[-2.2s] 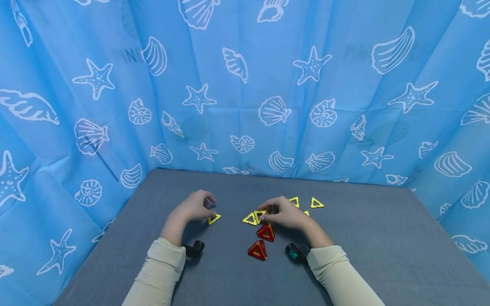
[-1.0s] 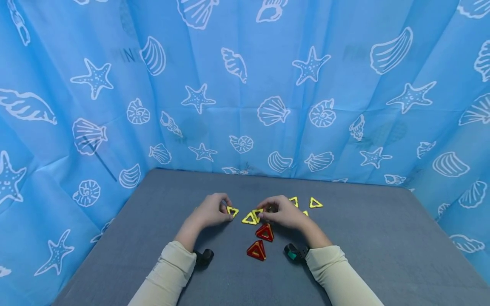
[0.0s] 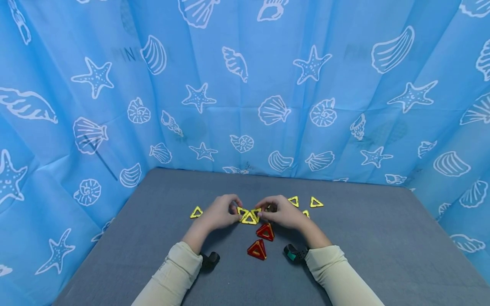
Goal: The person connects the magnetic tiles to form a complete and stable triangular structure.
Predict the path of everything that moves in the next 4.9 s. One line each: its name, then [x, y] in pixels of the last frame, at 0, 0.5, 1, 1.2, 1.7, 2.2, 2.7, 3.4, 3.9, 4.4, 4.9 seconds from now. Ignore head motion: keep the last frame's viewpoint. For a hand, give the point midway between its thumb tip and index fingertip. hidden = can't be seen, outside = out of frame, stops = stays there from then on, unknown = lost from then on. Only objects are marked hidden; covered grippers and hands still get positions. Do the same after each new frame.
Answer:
yellow and red triangular magnetic tile: [256, 214] [255, 214] [253, 215] [253, 216] [253, 215] [246, 213] [248, 213] hidden hidden hidden hidden
yellow and red triangular magnetic tile: hidden [268, 208] [268, 208] [268, 208] [269, 210] [269, 211] [263, 215] [259, 215] [259, 215] [256, 215] [254, 216]
right hand: [262, 212] [261, 211] [259, 212] [263, 209] [274, 207] [274, 211] [268, 215] [266, 215] [269, 215] [263, 212] [266, 207]

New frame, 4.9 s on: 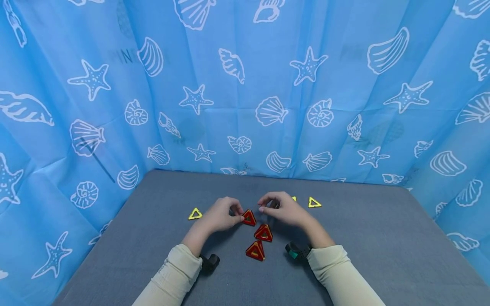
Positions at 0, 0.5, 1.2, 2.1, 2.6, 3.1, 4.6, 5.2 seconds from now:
yellow and red triangular magnetic tile: [195, 214] [195, 214] [196, 215] [208, 210] [227, 207] [237, 202] [251, 205] [254, 207]
yellow and red triangular magnetic tile: [292, 201] [292, 201] [291, 201] [285, 199] [275, 202] [265, 203] [259, 204] [256, 202]
left hand: [248, 217] [234, 208] [199, 211] [215, 211] [234, 206] [244, 200] [256, 205] [259, 200]
right hand: [264, 207] [284, 198] [296, 201] [291, 199] [281, 200] [271, 201] [266, 200] [262, 199]

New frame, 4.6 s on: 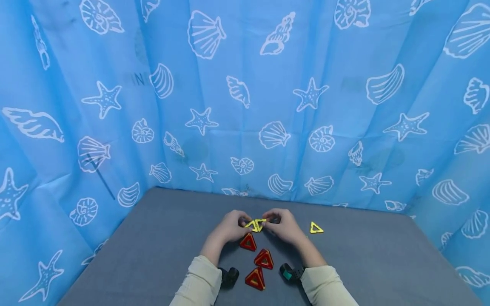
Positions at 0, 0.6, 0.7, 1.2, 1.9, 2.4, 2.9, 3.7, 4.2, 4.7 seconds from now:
yellow and red triangular magnetic tile: [252, 226] [255, 227] [255, 227] [251, 228] [249, 228] [251, 229] [254, 230] [260, 231] stops
yellow and red triangular magnetic tile: [260, 224] [258, 222] [257, 222] [250, 222] [247, 220] [248, 220] [251, 222] [258, 224] stops
yellow and red triangular magnetic tile: [305, 240] [305, 240] [305, 240] [305, 240] [305, 240] [301, 241] [288, 229] [269, 228] [262, 226] [263, 227]
right hand: [267, 221] [263, 220] [263, 221] [274, 215] [312, 240] [307, 244] [293, 230] [274, 227] [269, 225] [289, 218]

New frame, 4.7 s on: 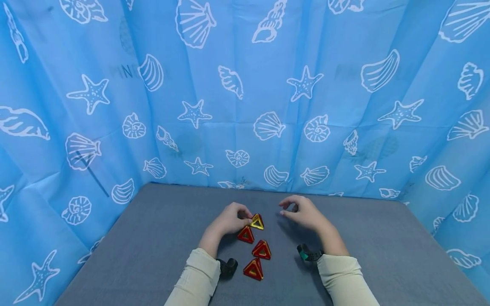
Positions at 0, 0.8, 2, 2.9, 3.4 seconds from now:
yellow and red triangular magnetic tile: [311, 219] [309, 220] [277, 226] [271, 223] [269, 222]
right hand: [285, 210] [314, 222] [281, 226] [278, 225] [275, 221]

